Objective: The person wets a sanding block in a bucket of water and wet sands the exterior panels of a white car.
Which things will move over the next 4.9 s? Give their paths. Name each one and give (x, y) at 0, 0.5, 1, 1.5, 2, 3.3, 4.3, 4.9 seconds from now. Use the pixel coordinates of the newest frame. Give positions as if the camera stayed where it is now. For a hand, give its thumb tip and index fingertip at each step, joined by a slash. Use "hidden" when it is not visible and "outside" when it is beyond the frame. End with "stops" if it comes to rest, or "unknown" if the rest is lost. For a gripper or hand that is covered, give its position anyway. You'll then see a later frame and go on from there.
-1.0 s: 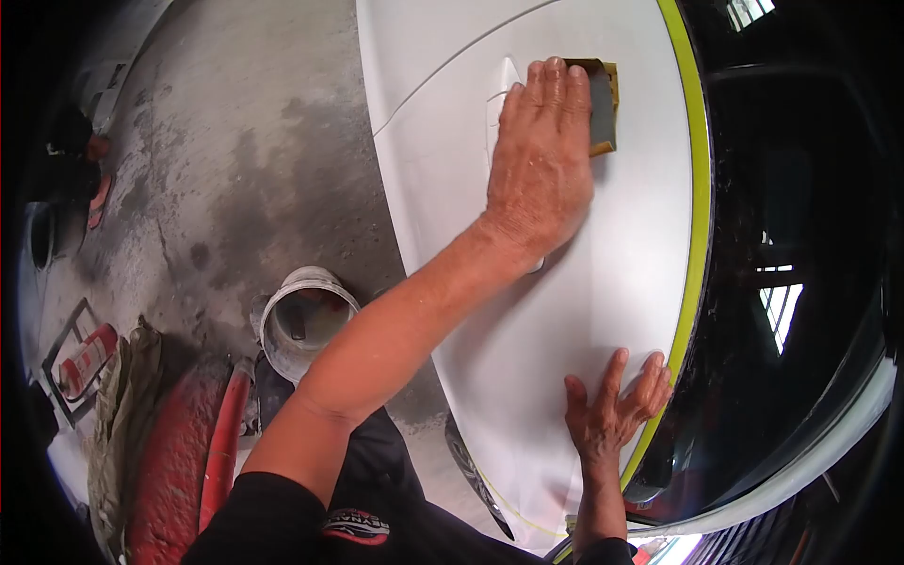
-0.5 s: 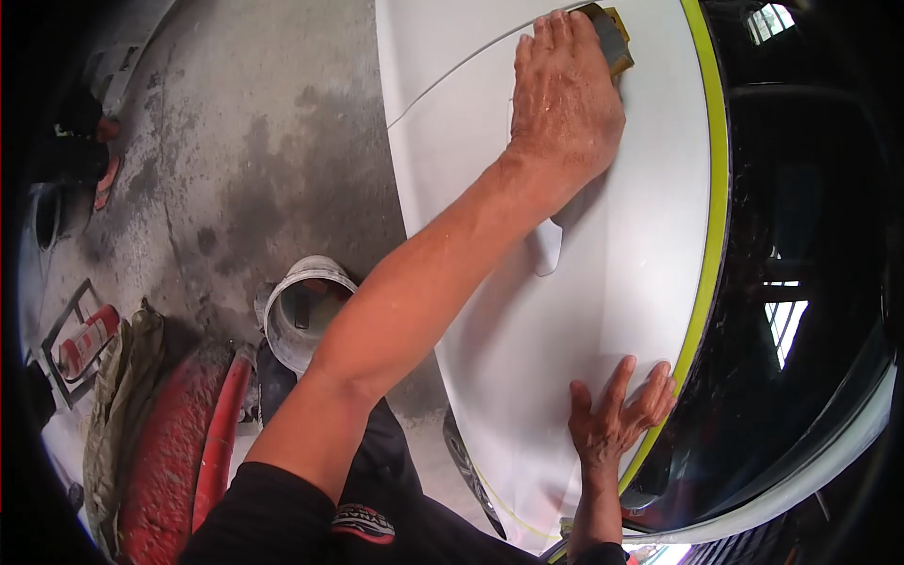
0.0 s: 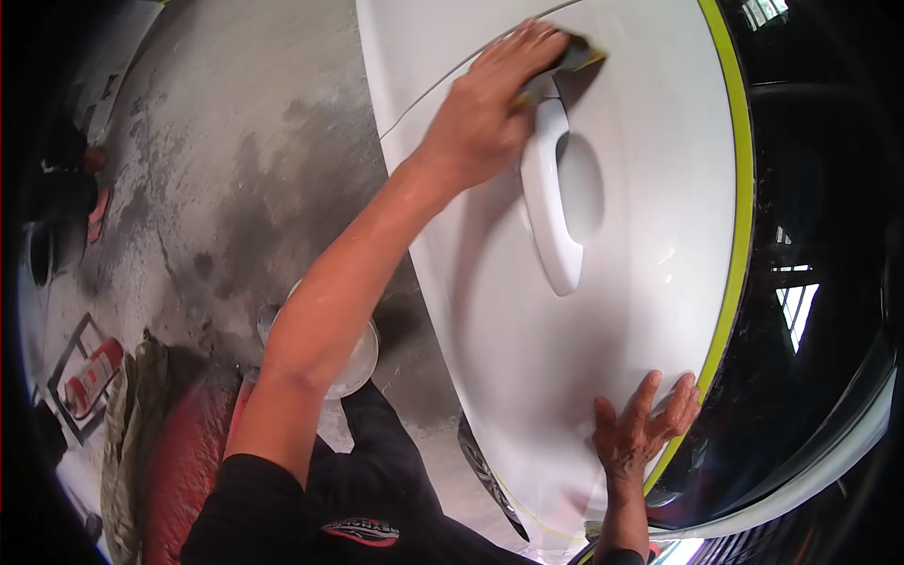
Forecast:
gray and yellow sanding block: (562, 65) (606, 57) (662, 60) (666, 158) (655, 24) (477, 319) (311, 294) (508, 434)
left hand: (533, 85)/(558, 38) (570, 71)/(615, 26) (594, 60)/(669, 26) (629, 187)/(659, 108) (631, 53)/outside (480, 340)/(478, 284) (310, 300)/(315, 279) (484, 442)/(508, 408)
right hand: (601, 398)/(653, 370) (602, 400)/(655, 373) (601, 407)/(651, 378) (602, 406)/(650, 377) (600, 405)/(649, 374) (598, 396)/(651, 363) (606, 293)/(687, 248) (527, 432)/(522, 381)

